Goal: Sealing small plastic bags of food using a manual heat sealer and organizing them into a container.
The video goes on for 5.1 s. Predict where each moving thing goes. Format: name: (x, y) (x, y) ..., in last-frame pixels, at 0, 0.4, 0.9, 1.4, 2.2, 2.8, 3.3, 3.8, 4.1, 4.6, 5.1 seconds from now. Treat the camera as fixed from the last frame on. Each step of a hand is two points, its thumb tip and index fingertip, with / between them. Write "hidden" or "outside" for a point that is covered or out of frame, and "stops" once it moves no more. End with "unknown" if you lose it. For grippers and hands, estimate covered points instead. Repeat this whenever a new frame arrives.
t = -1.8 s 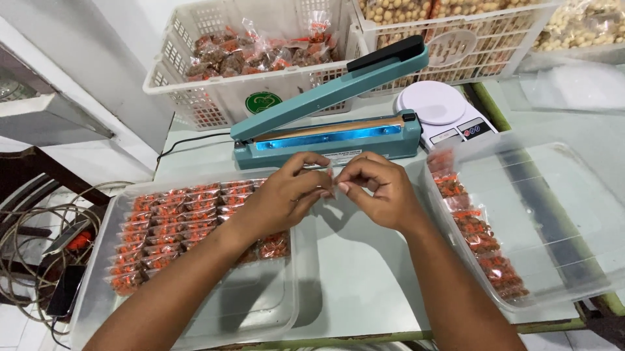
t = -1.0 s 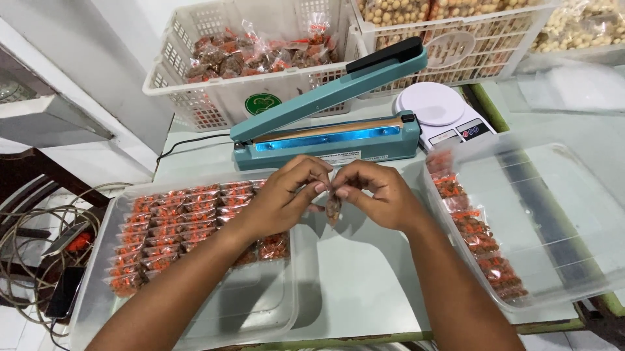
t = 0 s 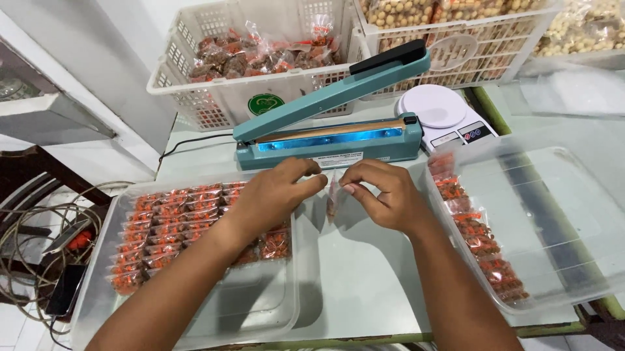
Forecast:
small clear bag of orange-brown snacks: (332, 199) (332, 203) (330, 194) (324, 191) (330, 196) (328, 195) (327, 192) (323, 183) (327, 182) (329, 184) (328, 194)
left hand: (308, 189)/(329, 182) (307, 189)/(326, 182) (327, 181)/(323, 194) (316, 189)/(310, 197) (320, 194)/(317, 200) (322, 189)/(319, 197) (323, 185)/(314, 191) (322, 191)/(315, 196) (316, 184)/(313, 191) (318, 188)/(311, 195) (317, 193)/(314, 202)
right hand: (346, 182)/(342, 189) (346, 181)/(343, 189) (336, 186)/(333, 190) (330, 194)/(341, 181) (342, 192)/(344, 196) (338, 190)/(339, 197) (338, 180)/(347, 191) (337, 182)/(343, 191) (330, 188)/(338, 189) (341, 185)/(347, 191) (345, 186)/(349, 192)

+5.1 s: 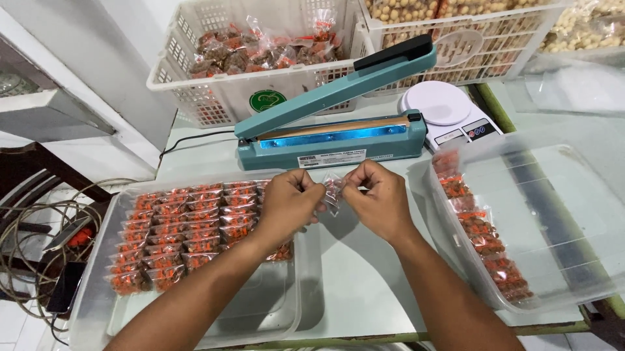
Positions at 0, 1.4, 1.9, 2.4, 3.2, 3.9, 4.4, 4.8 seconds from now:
small clear bag of orange-brown snacks: (332, 193) (331, 176) (339, 182) (333, 182) (332, 187) (331, 171) (329, 181) (329, 178)
left hand: (321, 192)/(318, 201) (326, 178)/(325, 180) (336, 184)/(332, 184) (330, 182)/(328, 189) (330, 182)/(333, 191) (327, 181)/(323, 178) (338, 197)/(331, 187) (330, 183)/(328, 189)
right hand: (349, 184)/(354, 190) (340, 185)/(341, 179) (339, 182)/(344, 184) (340, 179)/(341, 176) (336, 184)/(339, 186) (337, 186)/(339, 177) (337, 184)/(338, 185) (331, 182)/(333, 176)

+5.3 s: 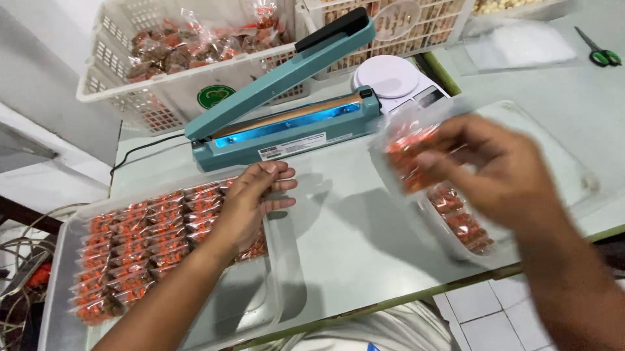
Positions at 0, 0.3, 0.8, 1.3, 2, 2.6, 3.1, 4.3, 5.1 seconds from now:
small clear bag of orange-brown snacks: (410, 156) (471, 132) (439, 148) stops
small clear bag of orange-brown snacks: (131, 291) (131, 291) (131, 291) (131, 291) (131, 291) (145, 292) (206, 217) (288, 154) (285, 144)
left hand: (273, 170)/(285, 169) (284, 176)/(293, 173) (291, 178)/(295, 175) (293, 179)/(296, 175) (195, 221)/(194, 231) (155, 305)/(126, 286) (206, 225)/(198, 210) (272, 144)/(269, 150) (297, 164)/(281, 150)
right hand: (421, 166)/(423, 154) (467, 128)/(477, 131) (444, 166)/(438, 141) (440, 164)/(433, 140) (244, 170)/(244, 150) (293, 184)/(293, 178) (287, 202)/(281, 189) (295, 170)/(299, 156) (294, 158)/(300, 154)

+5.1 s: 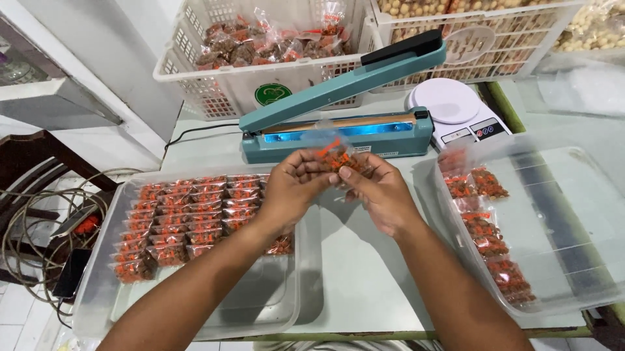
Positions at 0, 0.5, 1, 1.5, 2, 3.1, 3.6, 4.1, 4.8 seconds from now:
small clear bag of orange-brown snacks: (334, 154) (333, 152) (331, 161) (332, 166) (332, 166) (330, 158) (335, 155) (329, 165) (335, 170)
left hand: (341, 175)/(328, 158) (332, 176)/(324, 150) (332, 175)/(326, 159) (332, 176)/(326, 164) (328, 166)/(326, 162) (337, 183)/(326, 159) (329, 174)/(321, 151) (338, 178)/(330, 168) (334, 175)/(328, 171)
right hand: (340, 168)/(345, 166) (339, 175)/(343, 165) (339, 176)/(341, 165) (339, 174)/(341, 168) (345, 168)/(344, 162) (337, 180)/(340, 168) (340, 179)/(344, 165) (334, 186)/(336, 177) (338, 176)/(340, 173)

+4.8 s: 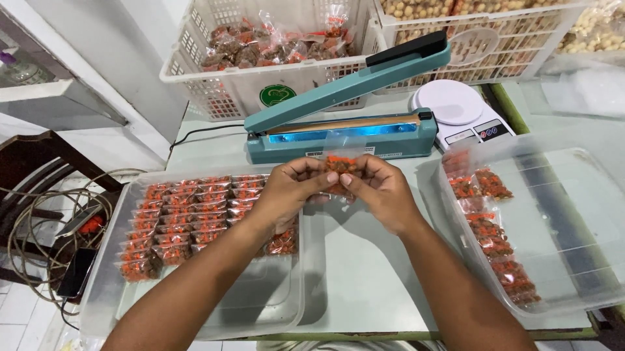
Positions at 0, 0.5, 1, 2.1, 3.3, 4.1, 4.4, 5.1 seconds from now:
small clear bag of orange-brown snacks: (341, 170) (340, 174) (341, 178) (342, 180) (343, 169) (343, 175) (337, 168) (339, 148)
left hand: (339, 175)/(333, 171) (336, 173)/(332, 172) (334, 167)/(333, 170) (333, 164)/(333, 168) (325, 156)/(331, 158) (320, 159)/(325, 164) (316, 157)/(323, 161) (326, 161)/(313, 145)
right hand: (343, 176)/(344, 173) (340, 173)/(341, 175) (346, 167)/(344, 168) (354, 162)/(354, 165) (360, 157)/(360, 153) (362, 156)/(362, 155) (346, 171)/(362, 156) (344, 150)/(349, 150)

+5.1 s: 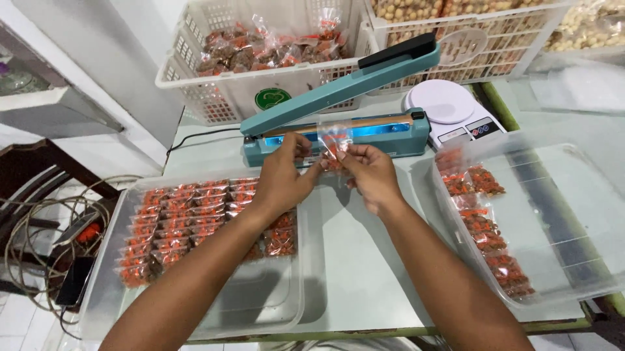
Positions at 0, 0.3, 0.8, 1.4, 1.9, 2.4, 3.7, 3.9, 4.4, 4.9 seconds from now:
left hand: (321, 162)/(308, 146) (332, 167)/(315, 150) (330, 163)/(330, 141) (325, 159)/(330, 144) (321, 156)/(328, 147) (318, 161)/(323, 151) (325, 155)/(330, 159) (328, 156)/(331, 161) (331, 155)/(334, 163) (331, 156)/(336, 158)
right hand: (338, 151)/(343, 150) (336, 140)/(351, 141) (337, 139)/(352, 142) (339, 139)/(352, 142) (358, 100)/(371, 82) (351, 152)/(325, 128) (352, 151)/(325, 124) (357, 150)/(327, 123) (359, 147)/(328, 123) (363, 145)/(333, 121)

